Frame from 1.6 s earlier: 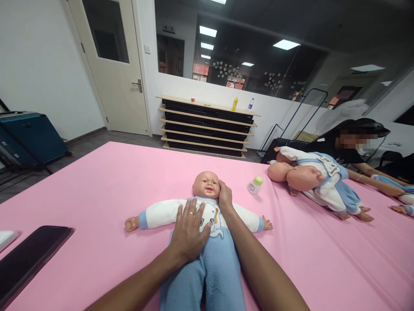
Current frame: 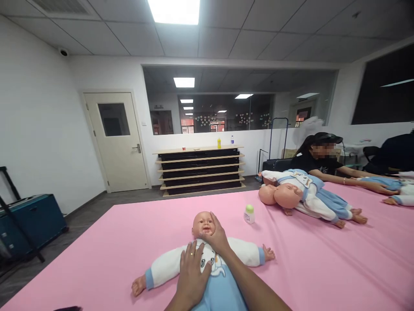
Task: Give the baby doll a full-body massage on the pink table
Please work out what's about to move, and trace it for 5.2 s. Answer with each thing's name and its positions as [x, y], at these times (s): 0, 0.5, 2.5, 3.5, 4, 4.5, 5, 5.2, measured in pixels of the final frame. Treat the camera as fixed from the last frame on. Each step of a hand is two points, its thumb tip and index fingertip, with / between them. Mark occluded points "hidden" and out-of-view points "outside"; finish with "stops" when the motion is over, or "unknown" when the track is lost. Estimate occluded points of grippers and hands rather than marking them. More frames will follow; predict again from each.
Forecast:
baby doll in blue and white elephant onesie: [208, 270] [209, 257] [207, 263] stops
left hand: [207, 263]/[205, 246] [205, 214]/[205, 210] [201, 217]/[202, 212] stops
right hand: [203, 234]/[212, 212] [205, 234]/[213, 212] [207, 217]/[206, 212] stops

